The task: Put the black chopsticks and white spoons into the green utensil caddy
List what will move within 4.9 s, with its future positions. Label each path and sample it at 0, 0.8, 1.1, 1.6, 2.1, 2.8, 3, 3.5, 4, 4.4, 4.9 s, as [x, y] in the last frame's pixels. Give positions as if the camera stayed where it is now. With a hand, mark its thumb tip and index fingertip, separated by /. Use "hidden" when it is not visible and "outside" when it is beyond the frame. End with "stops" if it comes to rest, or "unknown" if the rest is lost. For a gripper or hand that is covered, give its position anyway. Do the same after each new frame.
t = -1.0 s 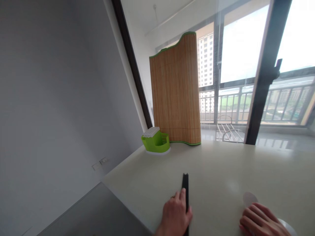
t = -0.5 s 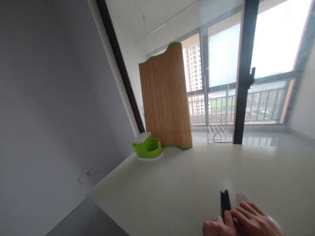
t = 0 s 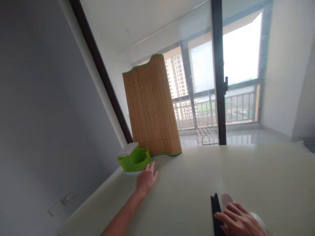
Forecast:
green utensil caddy: [134, 159] [154, 160] [186, 160] [218, 166] [224, 167] stops
pair of black chopsticks: [215, 215] [215, 215] hidden hidden hidden [212, 228] [203, 225] [177, 200] [200, 192] [197, 192] [200, 143]
left hand: [155, 172]/[154, 164] [169, 161]/[171, 159] [204, 165]/[207, 166] [251, 178]/[251, 181] [243, 194]/[245, 191] [209, 209]/[205, 205] [202, 206]/[202, 203] [189, 187]/[194, 188] [198, 183]/[201, 181] [195, 183]/[197, 182] [200, 138]/[199, 136]

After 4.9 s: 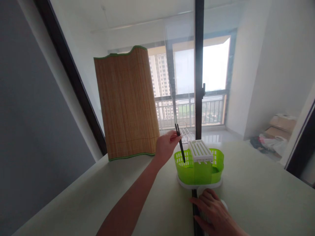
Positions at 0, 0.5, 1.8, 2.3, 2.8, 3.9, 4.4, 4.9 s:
pair of black chopsticks: [180, 143] [187, 149] stops
pair of black chopsticks: [196, 215] [196, 215] [178, 219] [179, 205] [180, 185] [198, 200] [177, 138] [184, 148]
left hand: [180, 137]/[180, 136] [187, 143]/[186, 145] [181, 204]/[180, 202] unknown
right hand: [198, 216]/[189, 202] [198, 218]/[195, 215] [197, 219]/[198, 222] [197, 217]/[198, 221] [197, 217]/[193, 209] [193, 217]/[195, 219] [200, 206]/[194, 204] [201, 203]/[198, 208]

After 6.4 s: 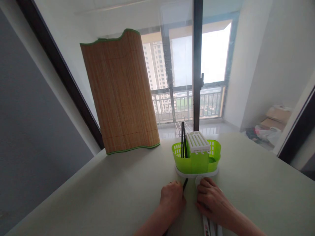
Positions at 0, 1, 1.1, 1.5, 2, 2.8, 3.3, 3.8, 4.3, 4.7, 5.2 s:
pair of black chopsticks: [177, 204] [185, 185] [183, 184] [186, 182] [191, 185] [177, 137] [180, 141] stops
white plastic spoon: [203, 206] [203, 206] [203, 206] [203, 206] [203, 206] [203, 206] [203, 206] [203, 206] [198, 198] [181, 177] [176, 137]
left hand: [179, 195]/[180, 192] [186, 185]/[190, 184] [185, 184]/[189, 182] [187, 185]/[190, 180] [191, 192]/[195, 190] [178, 135]/[178, 134] [181, 140]/[181, 139] [183, 159]/[183, 160] [193, 183]/[193, 185] [180, 159]/[179, 162] [171, 128]/[170, 127]
right hand: [197, 202]/[202, 207] [190, 207]/[187, 204] [191, 204]/[188, 199] [189, 207]/[191, 208] [187, 209]/[191, 211] [196, 197]/[191, 197] [196, 194]/[194, 197] [205, 178]/[206, 184] [201, 183]/[203, 189] stops

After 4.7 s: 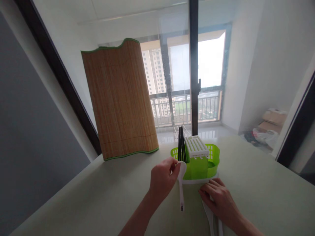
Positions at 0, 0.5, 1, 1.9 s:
white plastic spoon: [181, 184] [175, 142] [176, 153] [177, 152]
white plastic spoon: [209, 214] [209, 214] [209, 214] [203, 210]
left hand: [179, 164]/[178, 167] [170, 133]/[169, 131] [174, 144]/[172, 143] [199, 192]/[198, 196]
right hand: [202, 190]/[205, 197] [202, 189]/[205, 196] [202, 189]/[204, 196] [206, 181]/[208, 187]

